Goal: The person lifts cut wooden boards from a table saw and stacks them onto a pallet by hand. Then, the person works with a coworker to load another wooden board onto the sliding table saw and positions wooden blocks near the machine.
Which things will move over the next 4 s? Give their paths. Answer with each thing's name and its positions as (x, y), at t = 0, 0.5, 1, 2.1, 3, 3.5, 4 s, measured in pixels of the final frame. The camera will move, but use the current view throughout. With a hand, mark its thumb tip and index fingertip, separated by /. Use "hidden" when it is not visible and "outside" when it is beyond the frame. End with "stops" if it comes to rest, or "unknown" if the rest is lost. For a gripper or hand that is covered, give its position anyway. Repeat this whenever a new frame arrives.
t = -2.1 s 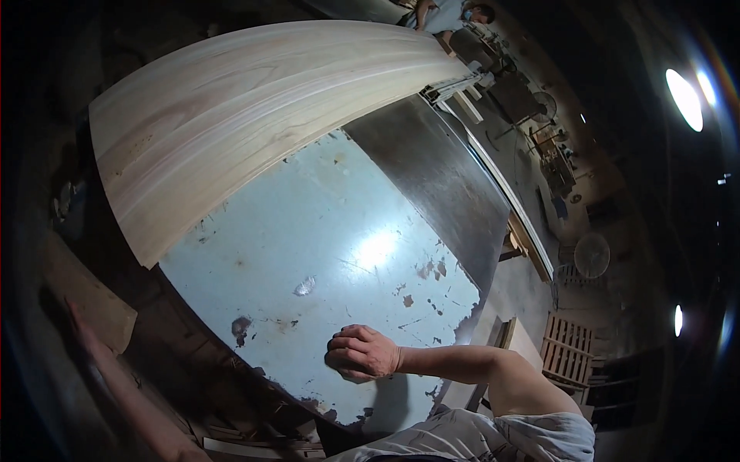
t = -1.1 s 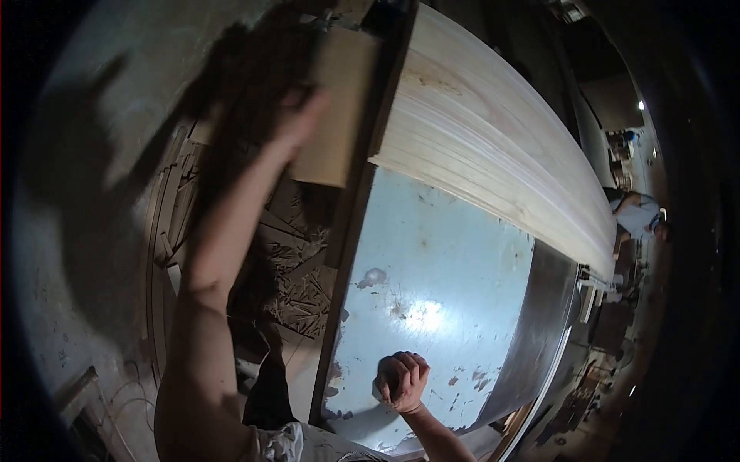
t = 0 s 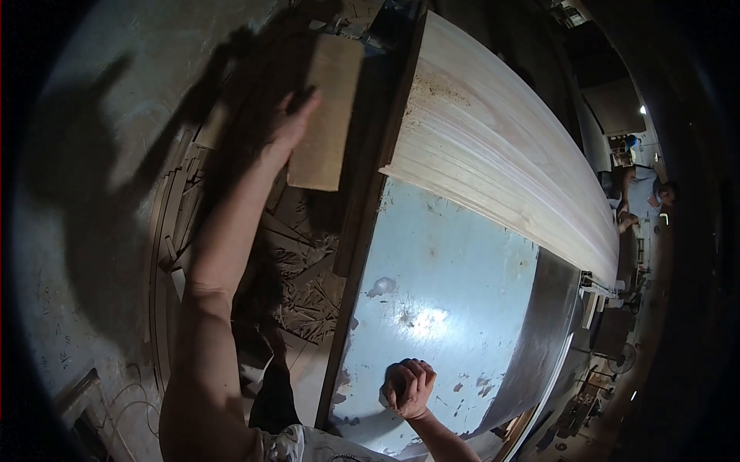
small rectangular wooden offcut: (325, 113) (377, 128) (375, 126) (261, 219) outside outside hidden
left hand: (321, 94)/(292, 94) (377, 103)/(344, 96) (378, 104)/(344, 97) (255, 205)/(252, 198) outside (488, 454)/(487, 447) (517, 426)/(517, 423)
right hand: (390, 382)/(401, 365) (390, 386)/(403, 369) (389, 384)/(401, 367) (413, 389)/(427, 370) outside outside outside

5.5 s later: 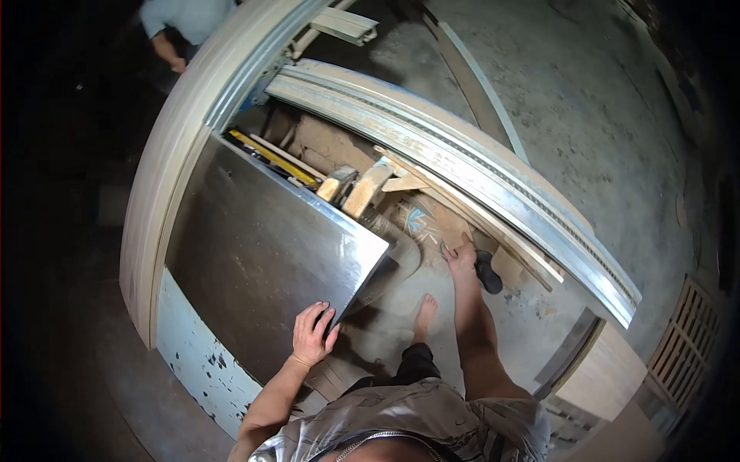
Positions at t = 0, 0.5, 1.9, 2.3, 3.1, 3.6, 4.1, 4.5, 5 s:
large pale wooden panel: (165, 167) (165, 167) (201, 204) (231, 219) (272, 229) (258, 228) (274, 263) (279, 277) (272, 288)
left hand: (336, 327)/(332, 310) (347, 343)/(344, 328) (165, 287)/(155, 279) (183, 288)/(170, 280) (157, 211)/(159, 217) (160, 208)/(161, 214) (172, 241)/(173, 245) (179, 260)/(180, 262) (183, 303)/(173, 297)
right hand: (463, 235)/(464, 236) (450, 279)/(445, 292) (164, 289)/(161, 267) (157, 228)/(156, 200) unknown

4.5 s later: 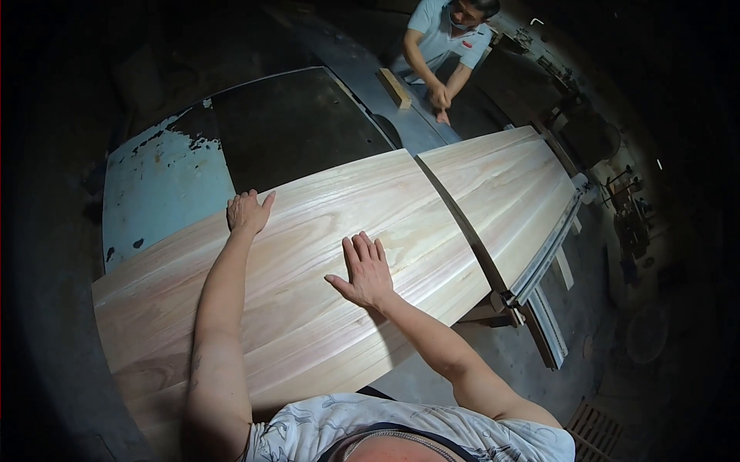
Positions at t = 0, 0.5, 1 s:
large pale wooden panel: (306, 283) (341, 306) (340, 326)
left hand: (273, 194)/(254, 199) (265, 250)/(244, 233) (215, 407)/(191, 401)
right hand: (331, 277)/(350, 239) (349, 299)/(365, 260) (355, 294)/(374, 258)

